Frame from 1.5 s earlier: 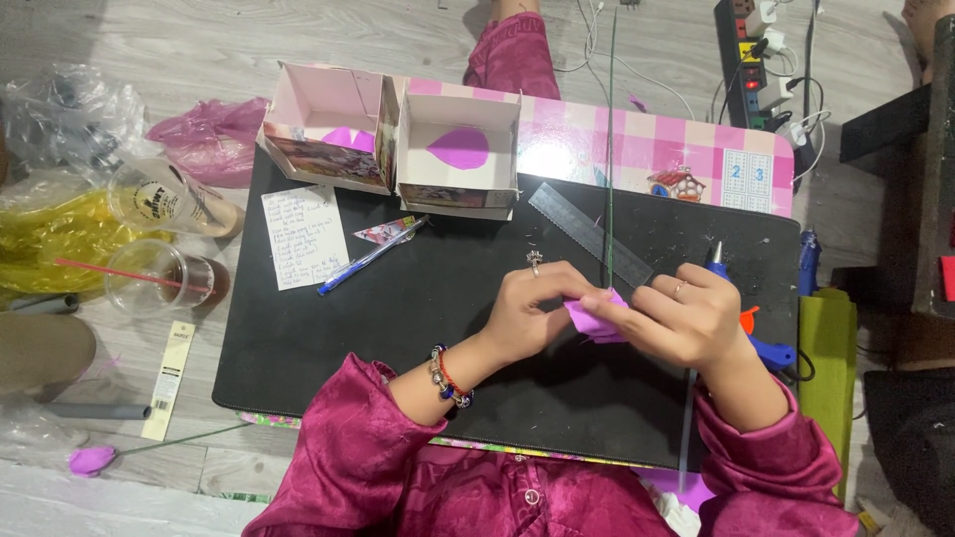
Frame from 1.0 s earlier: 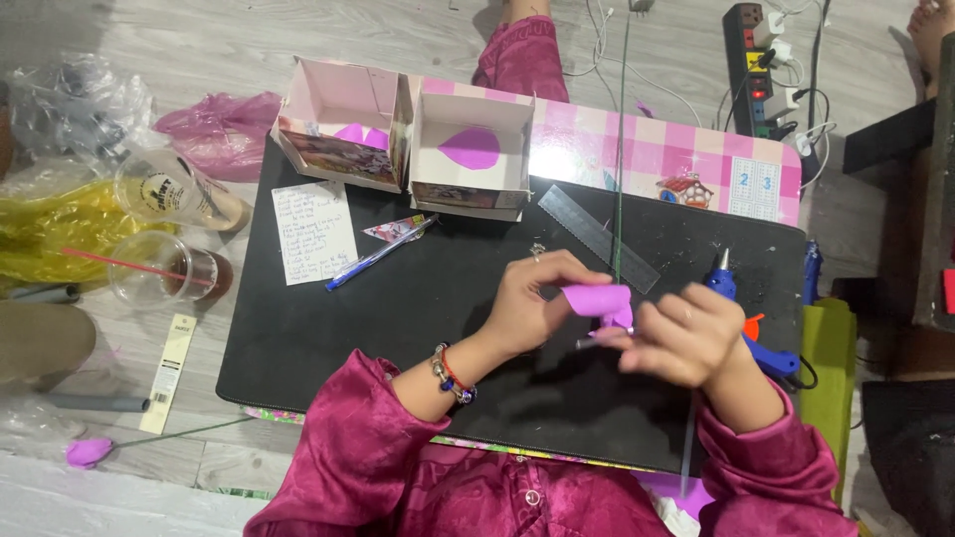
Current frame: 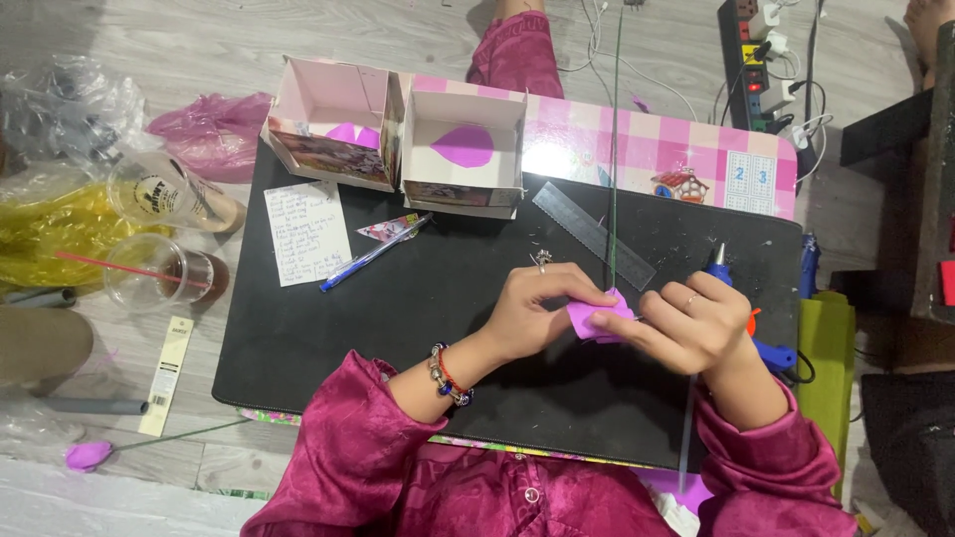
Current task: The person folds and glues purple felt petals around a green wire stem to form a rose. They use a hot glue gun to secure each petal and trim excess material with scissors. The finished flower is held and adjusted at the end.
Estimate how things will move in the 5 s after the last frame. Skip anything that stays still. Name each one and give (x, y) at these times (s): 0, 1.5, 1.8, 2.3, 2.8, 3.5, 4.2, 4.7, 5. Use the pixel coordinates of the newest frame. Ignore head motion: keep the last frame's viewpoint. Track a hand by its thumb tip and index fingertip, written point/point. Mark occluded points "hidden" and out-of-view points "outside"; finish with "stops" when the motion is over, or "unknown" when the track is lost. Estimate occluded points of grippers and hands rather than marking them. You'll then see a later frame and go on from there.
purple felt petal: (594, 318) (595, 313) (596, 320) (591, 301) (594, 315) (595, 318) (596, 312) (601, 318) (584, 295)
blue-handled scissors: hidden hidden (641, 322) (609, 319) hidden hidden (624, 328) (644, 323) (600, 323)
left hand: (605, 309)/(611, 303) (606, 310)/(607, 299) (609, 313)/(612, 305) (594, 289)/(597, 280) (607, 313)/(608, 306) (606, 308)/(609, 304) (603, 301)/(605, 296) (607, 306)/(610, 302) (591, 285)/(596, 278)
right hand: (624, 323)/(603, 309) (631, 320)/(618, 309) (631, 322)/(605, 307) (613, 318)/(628, 311) (622, 319)/(601, 305) (612, 319)/(600, 307) (618, 330)/(621, 328) (639, 321)/(608, 317) (613, 324)/(615, 322)

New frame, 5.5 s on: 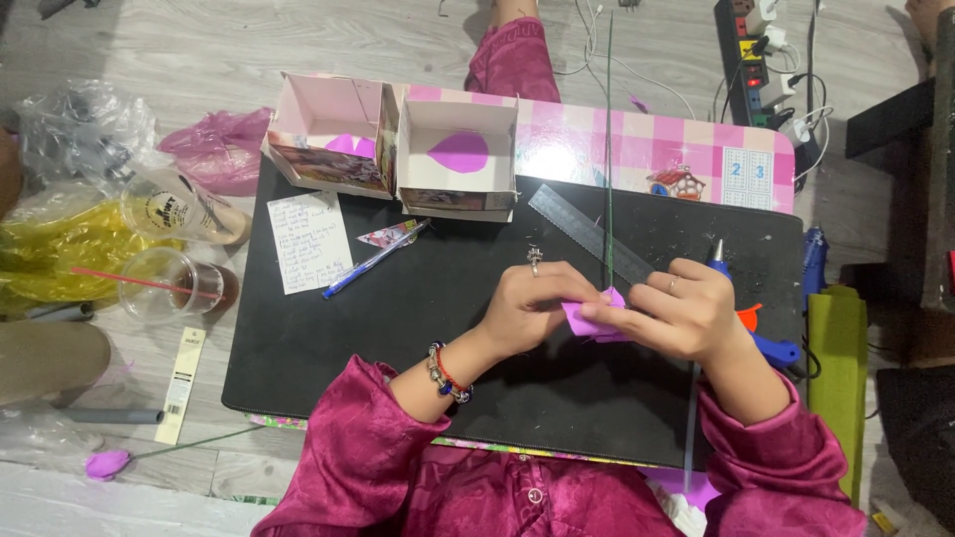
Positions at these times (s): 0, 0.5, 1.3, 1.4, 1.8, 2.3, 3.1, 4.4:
purple felt petal: (589, 316) (566, 270) (556, 282) (564, 323) (592, 396) (595, 338) (601, 287) (592, 280)
blue-handled scissors: (605, 336) (615, 352) (665, 323) (648, 314) (503, 287) stops
left hand: (599, 310)/(603, 306) (570, 267)/(573, 258) (567, 278)/(573, 252) (574, 328)/(578, 278) (599, 409)/(591, 358) (600, 364)/(620, 337) (581, 297)/(579, 298) (570, 291)/(573, 289)
right hand: (609, 312)/(590, 304) (601, 351)/(593, 352) (656, 338)/(662, 305) (647, 246)/(647, 196) (558, 299)/(523, 257) (598, 368)/(593, 343) (589, 299)/(599, 293) (592, 288)/(596, 291)

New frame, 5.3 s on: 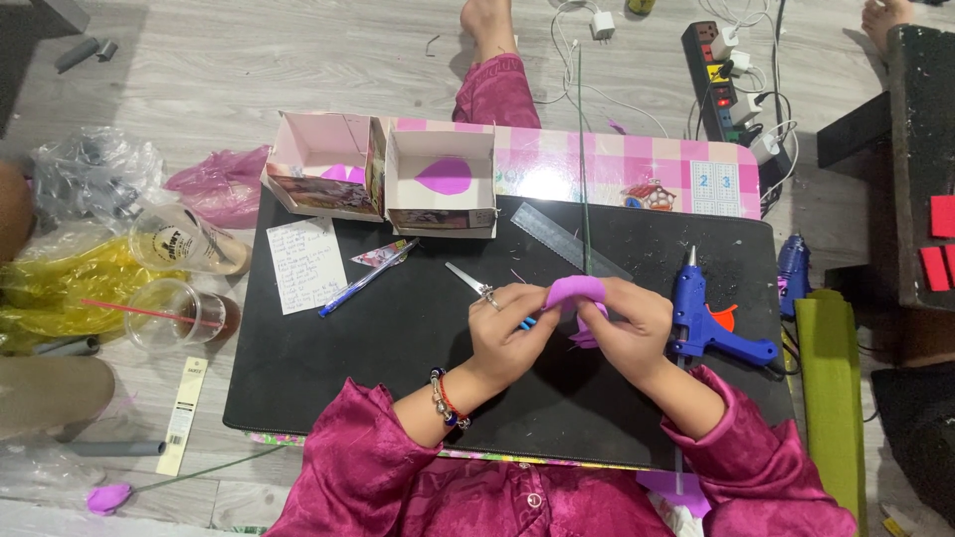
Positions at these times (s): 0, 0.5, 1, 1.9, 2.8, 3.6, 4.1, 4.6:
purple felt petal: (576, 289) (573, 291) (571, 297) (569, 291) (576, 296) (586, 309) (588, 302) (580, 299)
right hand: (567, 289)/(565, 291) (574, 296)/(572, 294) (568, 300)/(570, 301) (572, 299)/(575, 297) (577, 291)/(571, 298) (586, 300)/(581, 297) (577, 298)/(581, 300) (576, 302)/(582, 301)

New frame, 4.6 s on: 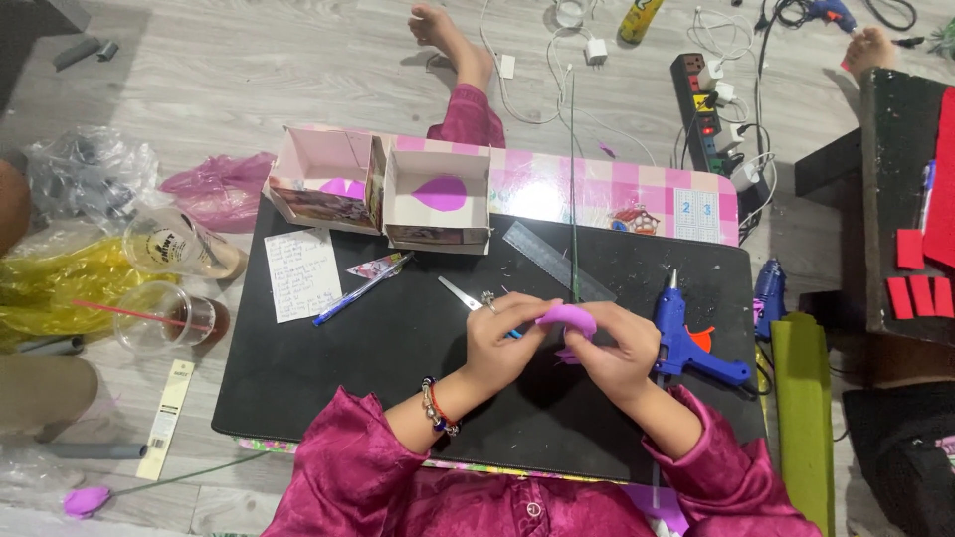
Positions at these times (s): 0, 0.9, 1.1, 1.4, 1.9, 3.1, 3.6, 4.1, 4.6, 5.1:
purple felt petal: (567, 316) (517, 213) (555, 200) (611, 203) (500, 259) (441, 322) (427, 320) (413, 319) (534, 336) (533, 203)
purple rose on green wire stem: (569, 354) (569, 354) (569, 354) (569, 354) (569, 354) (569, 354) (569, 354) (569, 354) (569, 354) (573, 329)
left hand: (555, 314)/(557, 311) (495, 207)/(497, 195) (530, 189)/(532, 180) (578, 198)/(589, 184) (481, 257)/(483, 240) (432, 336)/(427, 333) unknown
right hand: (563, 319)/(569, 319) (589, 352)/(585, 325) (656, 316)/(650, 297) (862, 345)/(857, 290) outside (750, 372)/(769, 360) (731, 370)/(740, 353) (754, 383)/(748, 367) (621, 304)/(598, 292) (579, 300)/(572, 298)

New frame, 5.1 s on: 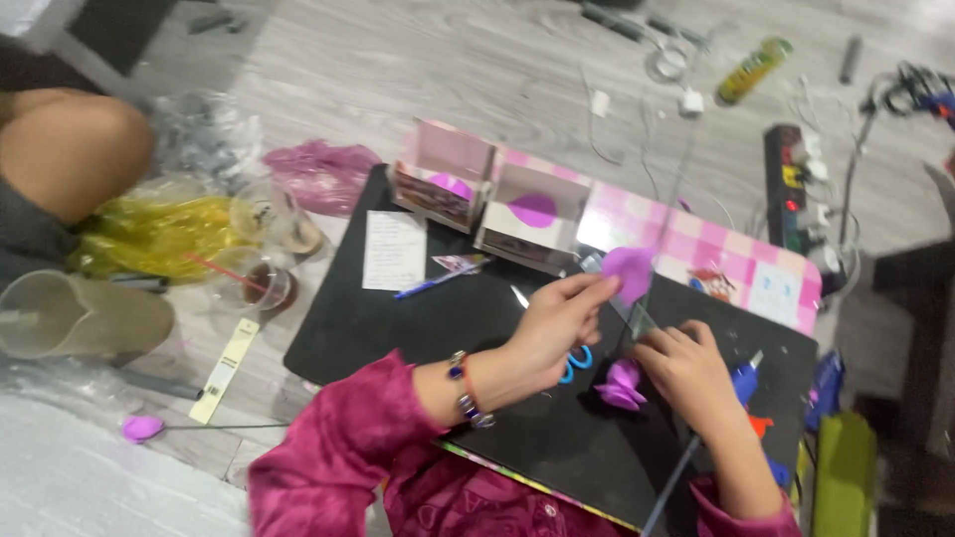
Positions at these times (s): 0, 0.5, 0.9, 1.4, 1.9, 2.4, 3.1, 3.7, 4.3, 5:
purple felt petal: (628, 272) (751, 286) (762, 361) (739, 251) (741, 285) (776, 337) (814, 333) (763, 342) (759, 344) (770, 327)
purple rose on green wire stem: (622, 383) (716, 404) (714, 399) (744, 385) (821, 379) (747, 390) (774, 380) (744, 380) (741, 379) (729, 365)
left hand: (617, 282)/(616, 290) (706, 278)/(713, 264) (762, 340)/(775, 346) (705, 250)/(715, 243) (725, 280)/(725, 275) (762, 332)/(756, 320) (774, 356)/(806, 315) (746, 349)/(782, 319) (752, 358)/(785, 337) (748, 337)/(775, 324)
right hand: (639, 360)/(632, 357) (744, 360)/(721, 343) (767, 357)/(742, 345) (757, 351)/(753, 338) (819, 359)/(788, 322) (765, 351)/(745, 331) (802, 374)/(760, 324) (755, 333)/(734, 326) (760, 328)/(739, 328) (755, 335)/(744, 311)

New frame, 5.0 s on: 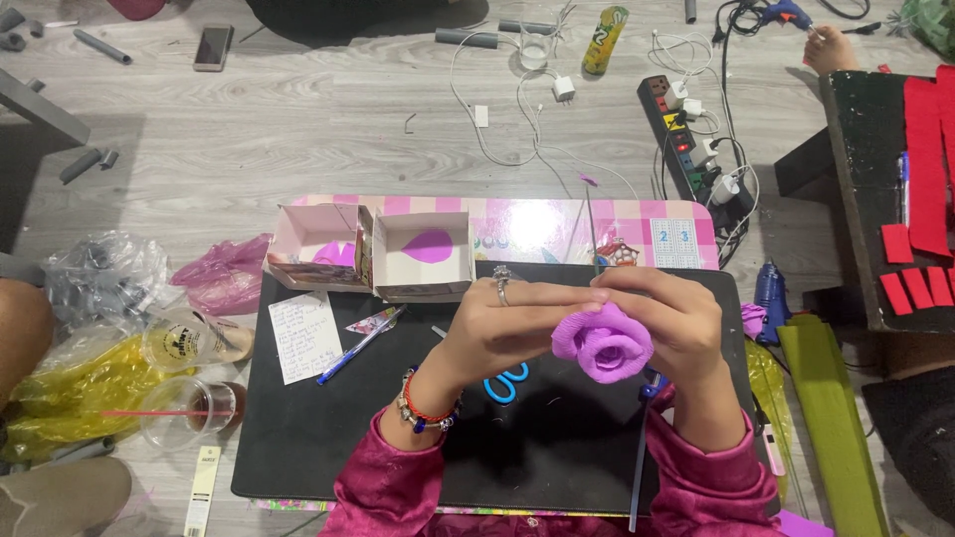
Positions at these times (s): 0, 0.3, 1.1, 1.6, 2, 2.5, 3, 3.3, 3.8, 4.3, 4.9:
purple felt petal: (594, 321) (594, 314) (597, 325) (618, 343) (632, 343) (627, 351) (622, 357) (625, 367) (620, 369) (618, 360) (601, 325)
purple rose on green wire stem: (610, 349) (616, 344) (625, 356) (633, 382) (640, 382) (626, 390) (614, 395) (613, 405) (607, 407) (604, 396) (600, 361)
left hand: (581, 336)/(595, 317) (595, 332)/(608, 315) (620, 347)/(595, 294) (623, 370)/(618, 338) (612, 361)/(605, 337) (589, 359)/(597, 358) (596, 377)/(593, 359) (593, 384)/(595, 366) (591, 370)/(588, 368) (592, 381)/(587, 357) (583, 341)/(584, 327)
right hand: (600, 324)/(592, 301) (600, 324)/(598, 298) (611, 338)/(602, 315) (655, 344)/(655, 324) (649, 356)/(656, 335) (635, 382)/(651, 355) (632, 368)/(646, 370) (645, 383)/(654, 374) (635, 396)/(649, 381) (629, 381)/(648, 381) (600, 366)/(625, 349)

